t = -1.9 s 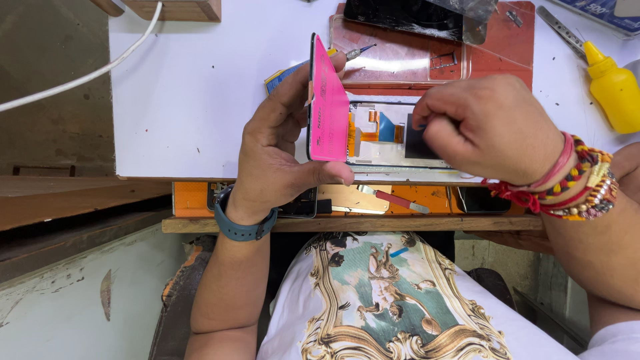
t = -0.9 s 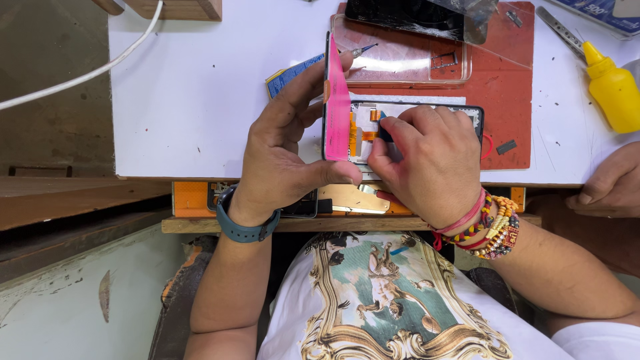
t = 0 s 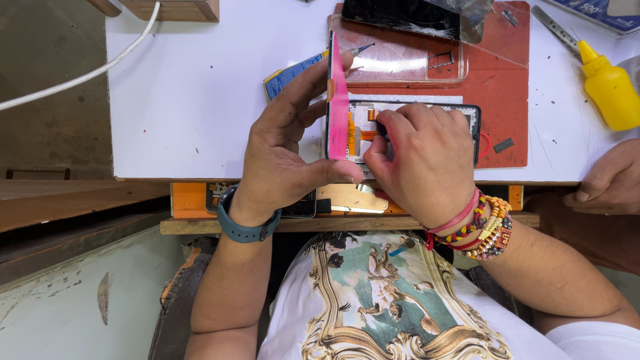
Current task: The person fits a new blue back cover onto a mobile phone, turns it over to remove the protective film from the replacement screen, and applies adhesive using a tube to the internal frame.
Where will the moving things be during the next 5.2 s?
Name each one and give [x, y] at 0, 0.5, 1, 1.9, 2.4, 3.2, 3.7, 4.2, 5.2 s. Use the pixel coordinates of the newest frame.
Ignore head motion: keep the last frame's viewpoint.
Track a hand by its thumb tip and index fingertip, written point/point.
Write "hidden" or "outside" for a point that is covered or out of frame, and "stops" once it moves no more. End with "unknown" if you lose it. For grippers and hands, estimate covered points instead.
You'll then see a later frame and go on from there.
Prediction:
right hand: [378, 142]/[380, 122] [374, 142]/[379, 123] [375, 143]/[380, 131] [373, 143]/[388, 125] [382, 142]/[389, 123] [385, 139]/[389, 122] [389, 139]/[386, 123] [406, 150]/[375, 139] [394, 137]/[373, 142]

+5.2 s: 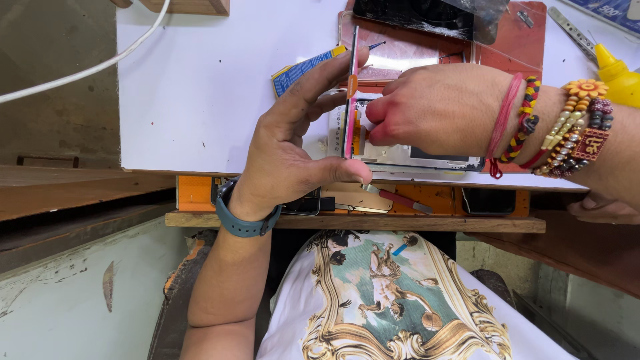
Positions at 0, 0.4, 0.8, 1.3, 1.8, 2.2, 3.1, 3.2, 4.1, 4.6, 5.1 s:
small blue protective film: hidden hidden hidden hidden hidden hidden [386, 117] [386, 117] [390, 122] [392, 131] [395, 129]
right hand: [403, 138]/[381, 142] [402, 140]/[381, 140] [404, 140]/[380, 141] [403, 143]/[378, 145] [406, 142]/[380, 145] [405, 139]/[384, 144] [392, 139]/[397, 124] [386, 138]/[394, 128] [389, 142]/[392, 129] [399, 128]/[396, 113] [405, 120]/[396, 113]

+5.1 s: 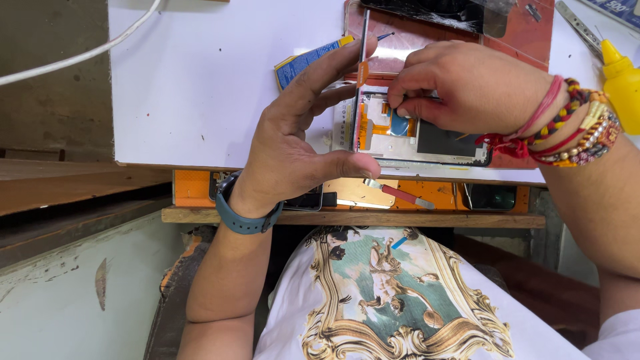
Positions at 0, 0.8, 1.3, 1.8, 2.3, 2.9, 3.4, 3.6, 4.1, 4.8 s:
small blue protective film: [398, 123] [396, 123] [397, 119] [396, 120] [395, 123] [402, 151] [408, 176] stops
right hand: [406, 114]/[398, 106] [405, 113]/[409, 103] [405, 118]/[398, 98] [406, 119]/[399, 104] [404, 129]/[409, 114] [436, 236]/[436, 227] [391, 123]/[389, 105] [386, 124]/[379, 98] [377, 124]/[387, 106] [406, 115]/[377, 87]

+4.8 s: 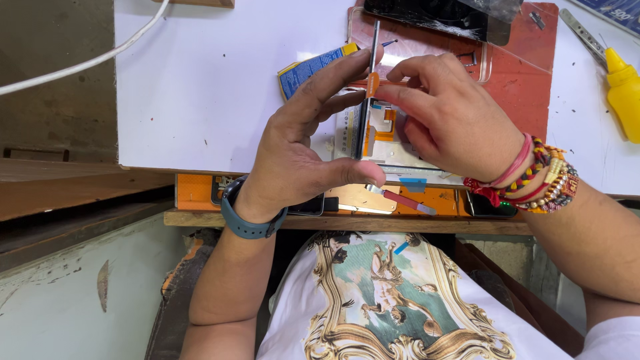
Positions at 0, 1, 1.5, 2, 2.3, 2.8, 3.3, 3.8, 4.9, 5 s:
replacement phone screen with black printed film and pink backing: [369, 92] [367, 93] [367, 92] [378, 97] [433, 117] [501, 143] [463, 136] [442, 136] [448, 137] [450, 136]
left hand: [376, 186]/[355, 68] [377, 186]/[352, 69] [374, 184]/[350, 72] [385, 188]/[364, 71] [429, 186]/[419, 66] [474, 179]/[489, 44] [359, 116]/[328, 61] [352, 129]/[322, 90] [355, 138]/[344, 105] [358, 148]/[349, 108]
right hand: [411, 125]/[382, 98] [403, 114]/[373, 108] [396, 116]/[379, 101] [439, 66]/[427, 47] [512, 113]/[533, 25] [484, 170]/[492, 40] [479, 167]/[484, 72] [470, 170]/[474, 88] [462, 175]/[458, 109] [465, 173]/[460, 105]

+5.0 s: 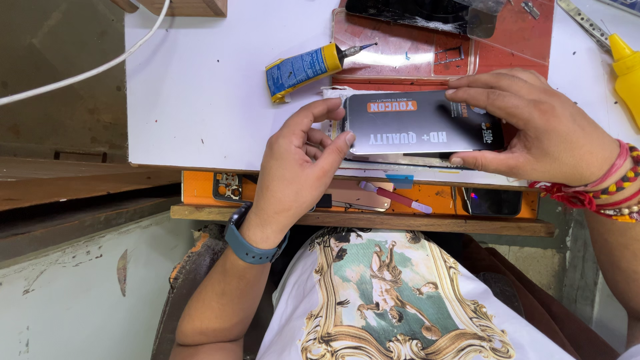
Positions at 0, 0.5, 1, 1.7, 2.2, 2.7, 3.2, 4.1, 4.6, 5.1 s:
replacement phone screen with black printed film and pink backing: [425, 122] [429, 125] [461, 119] [458, 127] stops
yellow and blue adhesive tube: [303, 69] [303, 69] [303, 69] [303, 69] [303, 69] [297, 72] [259, 182] [330, 233] [299, 213] [384, 235]
crumpled white tissue: hidden hidden hidden hidden hidden hidden hidden [371, 211] [421, 201] hidden
left hand: [349, 140]/[339, 101] [395, 178]/[395, 88] [442, 172]/[459, 65] [392, 181]/[397, 81] [351, 138]/[337, 76] [320, 83]/[297, 31] [255, 173]/[251, 144] [343, 246]/[347, 207] [319, 227]/[307, 184] [368, 255]/[362, 207]
right hand: [460, 164]/[451, 94] [459, 168]/[452, 86] [480, 166]/[473, 54] [494, 167]/[500, 87] [530, 127]/[552, 72] [555, 148]/[578, 117] [372, 232]/[357, 210] [387, 219]/[381, 204] [439, 198]/[426, 186] [446, 239]/[386, 208]

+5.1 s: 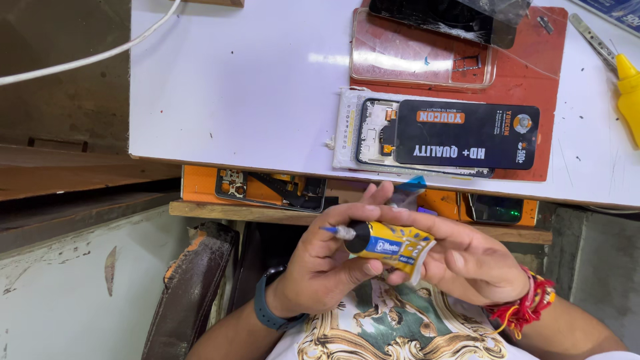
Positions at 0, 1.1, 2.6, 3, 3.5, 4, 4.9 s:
yellow and blue adhesive tube: [390, 246] [432, 142] [429, 132] [428, 124] [428, 102] [421, 124] [430, 82]
left hand: [378, 267]/[374, 220] [359, 200]/[319, 144] stops
right hand: [455, 254]/[393, 219] [469, 134]/[458, 120] [462, 124]/[454, 112] [462, 114]/[453, 102] [464, 89]/[454, 74] [461, 112]/[447, 96] [478, 69]/[463, 54]

